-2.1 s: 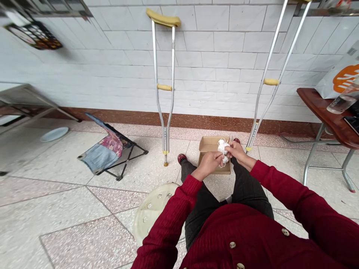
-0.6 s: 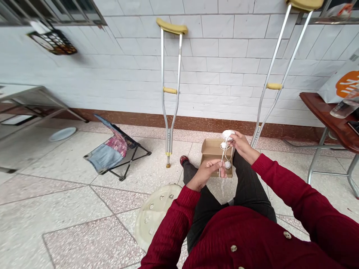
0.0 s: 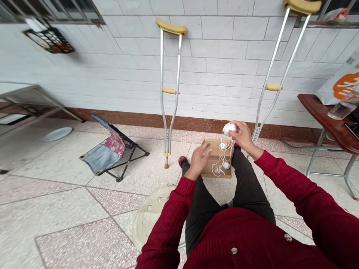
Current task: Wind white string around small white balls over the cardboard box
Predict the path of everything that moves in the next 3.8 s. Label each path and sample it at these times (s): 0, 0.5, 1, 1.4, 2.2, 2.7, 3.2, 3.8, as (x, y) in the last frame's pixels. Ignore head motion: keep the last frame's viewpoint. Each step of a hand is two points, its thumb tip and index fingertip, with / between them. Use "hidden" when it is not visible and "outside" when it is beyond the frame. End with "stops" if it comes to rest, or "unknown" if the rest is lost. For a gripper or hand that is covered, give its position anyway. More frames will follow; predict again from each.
large white ball of string: (229, 130) (230, 125) (238, 120) (243, 113) (234, 120) (234, 122) (228, 161) (229, 136)
small white ball of string: (226, 165) (226, 165) (246, 168) (227, 164) (227, 164) (227, 164) hidden hidden
left hand: (212, 150)/(212, 145) (223, 141)/(225, 148) (227, 160)/(230, 170) (210, 164)/(212, 165) (228, 142)/(232, 150) (228, 151)/(231, 160) (222, 157)/(223, 163) (230, 158)/(233, 167)
right hand: (230, 132)/(229, 123) (230, 129)/(229, 120) (237, 122)/(237, 115) (243, 114)/(243, 106) (235, 121)/(234, 113) (233, 124)/(233, 118) (230, 157)/(226, 155) (230, 139)/(229, 133)

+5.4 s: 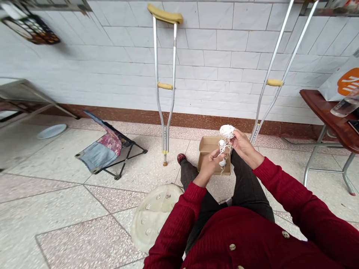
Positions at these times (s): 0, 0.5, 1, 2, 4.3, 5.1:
large white ball of string: (227, 132) (243, 120) (253, 107) (242, 110) (225, 145) (227, 141)
left hand: (224, 154)/(225, 149) (218, 158)/(216, 152) (197, 156)/(199, 155) (226, 167)/(229, 178) (229, 157)/(230, 164) (207, 161)/(211, 169)
right hand: (230, 131)/(228, 130) (244, 118)/(245, 119) (256, 106)/(255, 107) (246, 108)/(245, 109) (229, 143)/(230, 142) (230, 139)/(231, 138)

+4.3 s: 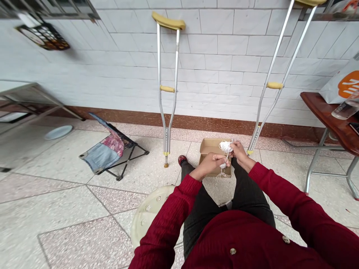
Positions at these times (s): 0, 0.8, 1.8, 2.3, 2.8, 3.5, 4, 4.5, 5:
large white ball of string: (225, 147) (227, 144) (221, 142) (226, 165) (226, 140) (224, 153) (218, 116) (223, 164) (226, 142)
left hand: (228, 159)/(230, 166) (206, 163)/(210, 171) (222, 158)/(223, 169) (219, 156)/(218, 161) (224, 164)/(222, 173) (217, 150)/(217, 155) (209, 130)/(210, 140) (217, 152)/(215, 159) (225, 154)/(223, 164)
right hand: (229, 145)/(230, 144) (230, 141)/(231, 141) (223, 140)/(222, 141) (228, 161)/(227, 161) (228, 137)/(227, 139) (225, 153)/(225, 150) (220, 116)/(221, 111) (225, 161)/(224, 161) (228, 140)/(228, 141)

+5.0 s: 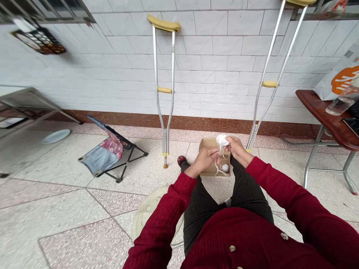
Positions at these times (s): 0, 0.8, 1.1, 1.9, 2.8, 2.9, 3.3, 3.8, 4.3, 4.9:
large white ball of string: (223, 140) (217, 163) (226, 159) (233, 123) (226, 123) (231, 121) (229, 122) (228, 143) (230, 135) (223, 128)
left hand: (221, 152)/(220, 162) (215, 155)/(214, 161) (219, 156)/(217, 163) (207, 163)/(209, 169) (223, 151)/(227, 161) (222, 157)/(225, 167) (220, 164)/(222, 171) (214, 166)/(216, 169) (218, 165)/(221, 168) (227, 147)/(229, 144)
right hand: (225, 139)/(225, 139) (220, 157)/(219, 157) (225, 157)/(227, 155) (237, 121)/(236, 122) (229, 121)/(228, 121) (232, 118)/(231, 118) (230, 119)/(231, 119) (226, 138)/(227, 143) (231, 132)/(230, 133) (227, 125)/(225, 125)

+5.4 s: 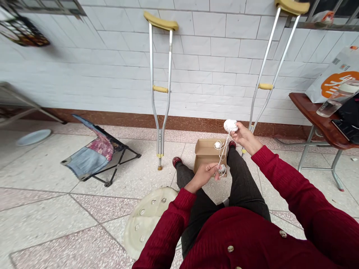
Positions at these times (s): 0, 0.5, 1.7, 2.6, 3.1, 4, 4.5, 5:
large white ball of string: (231, 126) (232, 126) (226, 137) (224, 135) (222, 142) (228, 132) (227, 125) (226, 116)
small white ball of string: (222, 169) (222, 169) (222, 169) (222, 169) (222, 169) (222, 169) (215, 166) (210, 169)
left hand: (221, 166)/(222, 173) (217, 174)/(217, 182) (223, 167)/(221, 176) (216, 155)/(214, 164) (221, 153)/(219, 161) (218, 164)/(216, 174) (210, 165)/(214, 173) (207, 137)/(208, 130)
right hand: (233, 123)/(232, 122) (233, 122)/(234, 121) (226, 134)/(226, 134) (226, 133)/(224, 135) (225, 138)/(226, 139) (231, 128)/(231, 129) unknown

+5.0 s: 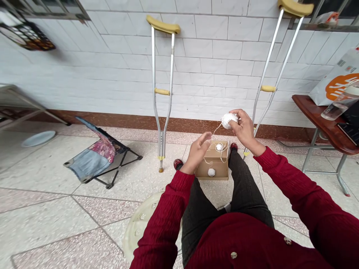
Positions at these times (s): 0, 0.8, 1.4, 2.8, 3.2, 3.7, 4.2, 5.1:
large white ball of string: (229, 120) (233, 106) (237, 113) (232, 128) (233, 129) (227, 135) (227, 153) (227, 154)
left hand: (210, 142)/(211, 134) (226, 142)/(229, 154) (217, 149)/(219, 158) (220, 153)/(223, 153) (210, 151)/(213, 158) (226, 169)/(227, 178) (225, 160)/(224, 166) (225, 174)/(225, 181)
right hand: (231, 121)/(229, 113) (235, 106)/(233, 99) (239, 113)/(238, 107) (232, 126)/(231, 123) (233, 127)/(233, 124) (230, 132)/(230, 132) (226, 153)/(228, 151) (229, 150)/(229, 152)

